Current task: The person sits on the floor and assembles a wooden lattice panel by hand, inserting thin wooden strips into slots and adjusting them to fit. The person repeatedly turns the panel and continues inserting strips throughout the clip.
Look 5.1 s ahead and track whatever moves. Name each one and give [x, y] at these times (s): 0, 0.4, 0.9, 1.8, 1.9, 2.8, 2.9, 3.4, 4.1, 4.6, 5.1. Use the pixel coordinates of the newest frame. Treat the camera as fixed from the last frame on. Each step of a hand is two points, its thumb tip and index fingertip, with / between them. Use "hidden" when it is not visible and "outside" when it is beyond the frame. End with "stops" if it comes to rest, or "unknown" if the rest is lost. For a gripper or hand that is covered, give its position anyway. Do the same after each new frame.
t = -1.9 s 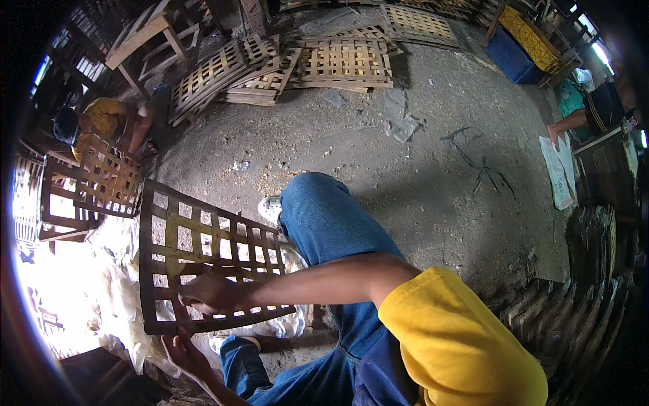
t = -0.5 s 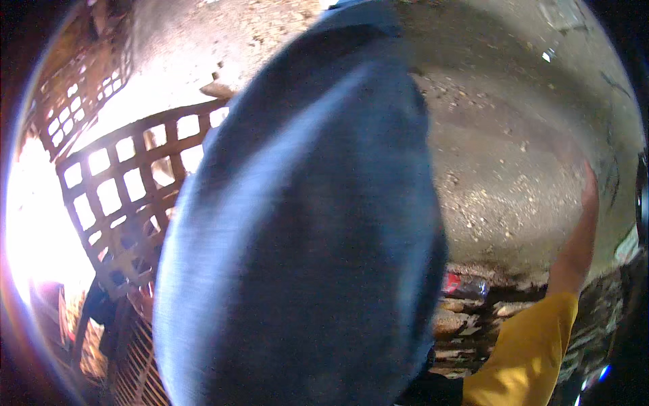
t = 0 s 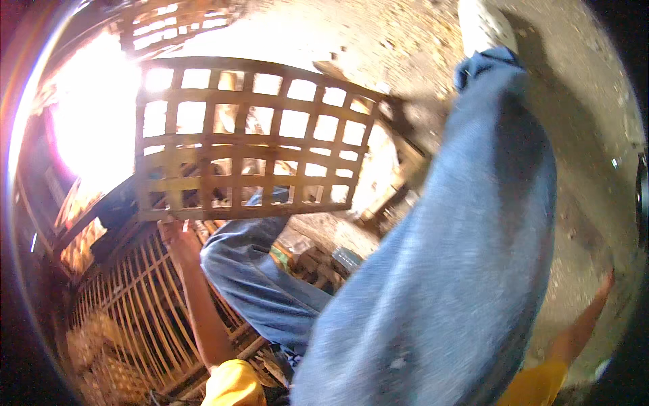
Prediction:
woven bamboo lattice panel: [253, 140] [236, 134] [203, 172] [221, 182] [224, 183] [207, 190] [204, 188] [207, 189] [234, 175] [185, 169] [180, 165]
thin short bamboo strip: hidden hidden hidden [190, 189] [200, 186] [230, 188] [219, 186] [226, 184] [218, 165] [147, 25] hidden
left hand: [170, 212]/[165, 204] [182, 214]/[176, 205] [187, 199]/[186, 194] [195, 184]/[203, 180] [196, 185]/[204, 178] [192, 191]/[202, 186] [195, 192]/[203, 185] [193, 189]/[201, 181] [201, 176]/[213, 156] [183, 228]/[183, 205] [191, 232]/[188, 213]

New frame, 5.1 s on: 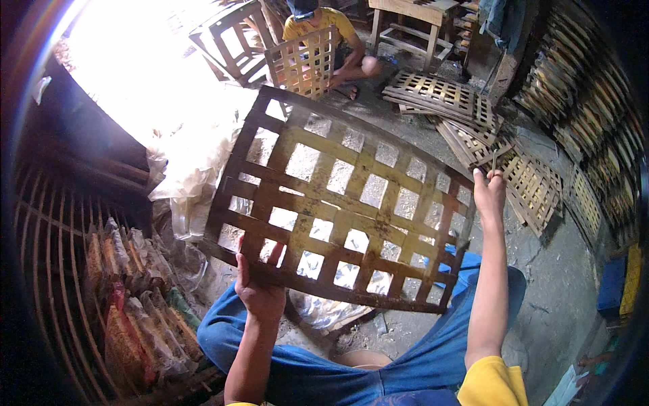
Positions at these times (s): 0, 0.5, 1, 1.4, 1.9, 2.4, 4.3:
woven bamboo lattice panel: [350, 203] [337, 191] [332, 238] [324, 254] [329, 271] [314, 238] [375, 263]
thin short bamboo strip: [494, 162] [501, 157] [518, 96] [506, 93] [475, 139] [432, 192] [394, 213]
left hand: [236, 256]/[242, 234] [177, 259]/[214, 221] [170, 284]/[212, 253] [199, 261]/[216, 246] [253, 268]/[259, 263] [209, 238]/[226, 246] [298, 289]/[308, 292]
right hand: [476, 169]/[486, 177] [487, 155]/[487, 179] [497, 99]/[505, 125] [490, 100]/[499, 123] [434, 189]/[435, 196] [411, 192]/[409, 198] [410, 226]/[406, 213]

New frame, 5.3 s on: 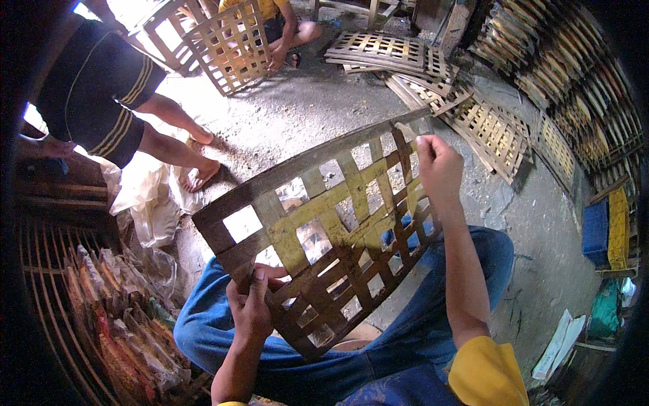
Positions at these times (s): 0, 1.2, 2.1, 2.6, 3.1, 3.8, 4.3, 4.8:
woven bamboo lattice panel: [333, 228] [329, 229] [338, 223] [333, 223] [332, 223] [333, 220] [332, 222] [315, 217]
thin short bamboo strip: [409, 134] [412, 135] [440, 136] [420, 142] [419, 137] [440, 130] [427, 136] [448, 126]
left hand: [258, 269]/[271, 272] [246, 276]/[258, 274] [244, 272]/[261, 281] [241, 274]/[254, 276] [239, 274]/[253, 280] [239, 277]/[249, 280] [239, 276]/[248, 279] [232, 270]/[247, 274]
right hand: [416, 139]/[417, 142] [415, 139]/[419, 142] [444, 134]/[438, 145] [424, 141]/[428, 145] [426, 139]/[429, 144] [444, 137]/[446, 143] [435, 140]/[438, 144] [455, 130]/[453, 138]

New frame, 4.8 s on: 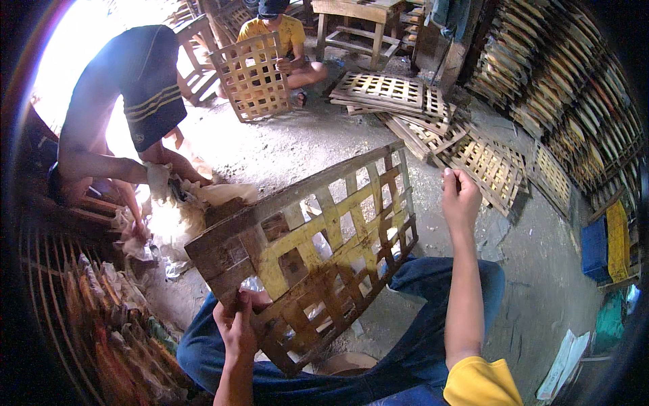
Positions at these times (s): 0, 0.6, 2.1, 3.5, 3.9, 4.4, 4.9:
woven bamboo lattice panel: [319, 252] [303, 246] [304, 258] [331, 268] [335, 261] [332, 264] [332, 265]
thin short bamboo strip: [441, 167] [449, 156] [467, 143] [318, 237] [324, 239] [328, 232] [351, 219]
left hand: [242, 296]/[254, 301] [237, 293]/[242, 292] [241, 298]/[248, 296] [285, 318]/[298, 314] stops
right hand: [447, 171]/[446, 178] [454, 156]/[461, 160] [473, 148]/[492, 162] [330, 247]/[332, 242] [337, 247]/[340, 242] [337, 240]/[341, 236] [354, 226]/[357, 222]

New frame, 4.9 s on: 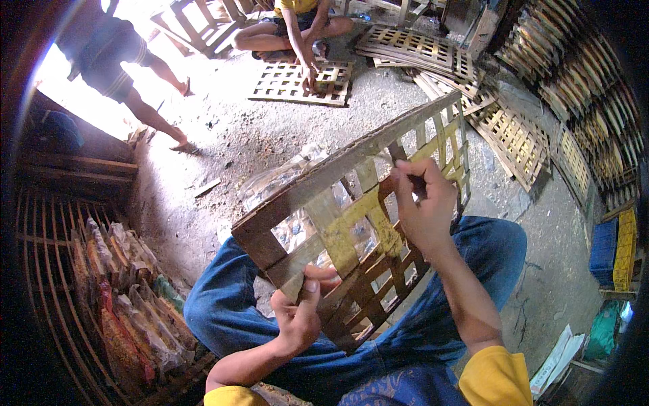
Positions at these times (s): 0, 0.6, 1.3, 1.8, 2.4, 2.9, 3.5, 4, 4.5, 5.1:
woven bamboo lattice panel: [367, 215] [370, 213] [368, 216] [368, 214] [371, 215] [366, 214] [365, 212] [365, 211] [364, 211] [356, 202]
thin short bamboo strip: [391, 164] [394, 161] [366, 177] [424, 141] [413, 157] [386, 179] [358, 167] [385, 162] [378, 165] [335, 208]
left hand: [308, 278]/[327, 275] [311, 280]/[329, 276] [315, 277]/[329, 273] [310, 273]/[328, 269] [310, 269]/[326, 267] [305, 256]/[319, 254] [305, 261]/[320, 258] [301, 257]/[320, 257] [300, 254]/[318, 254] [300, 243]/[313, 238]
right hand: [395, 172]/[398, 168] [399, 173]/[402, 170] [384, 188]/[375, 172] [432, 150]/[429, 139] [403, 166]/[403, 157] [381, 182]/[374, 169] [374, 175]/[368, 163] [388, 166]/[383, 158] [386, 175]/[383, 161] [349, 225]/[336, 208]

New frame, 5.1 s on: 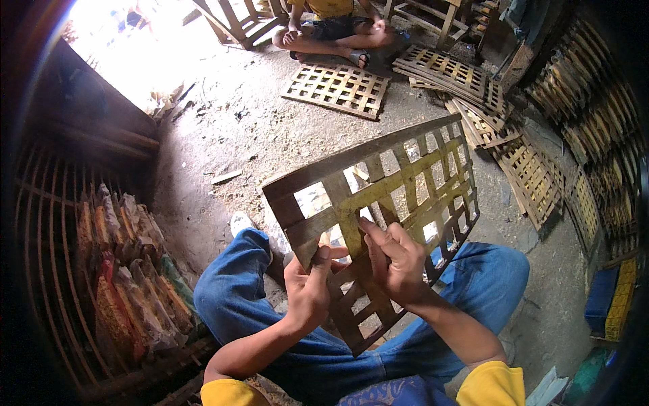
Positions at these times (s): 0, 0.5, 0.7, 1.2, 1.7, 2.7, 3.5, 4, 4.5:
woven bamboo lattice panel: [383, 218] [390, 221] [377, 226] [336, 179] [305, 186] [306, 209] [304, 212] [322, 211] [330, 216]
thin short bamboo strip: [363, 220] [368, 204] [462, 154] [461, 197] [365, 250] [349, 278] [402, 233] [392, 255] [457, 212]
left hand: [324, 249]/[336, 246] [329, 248]/[342, 245] [308, 246]/[323, 248] [222, 233]/[245, 225] [218, 232]/[234, 224] [237, 217]/[256, 217] [234, 216]/[252, 215] [248, 220]/[258, 208] [244, 222]/[258, 207]
right hand: [373, 239]/[364, 221] [384, 227]/[372, 202] [466, 178]/[463, 158] [455, 198]/[457, 189] [369, 258]/[368, 246] [356, 280]/[355, 272] [401, 235]/[402, 229] [399, 257]/[399, 251] [455, 214]/[456, 210]

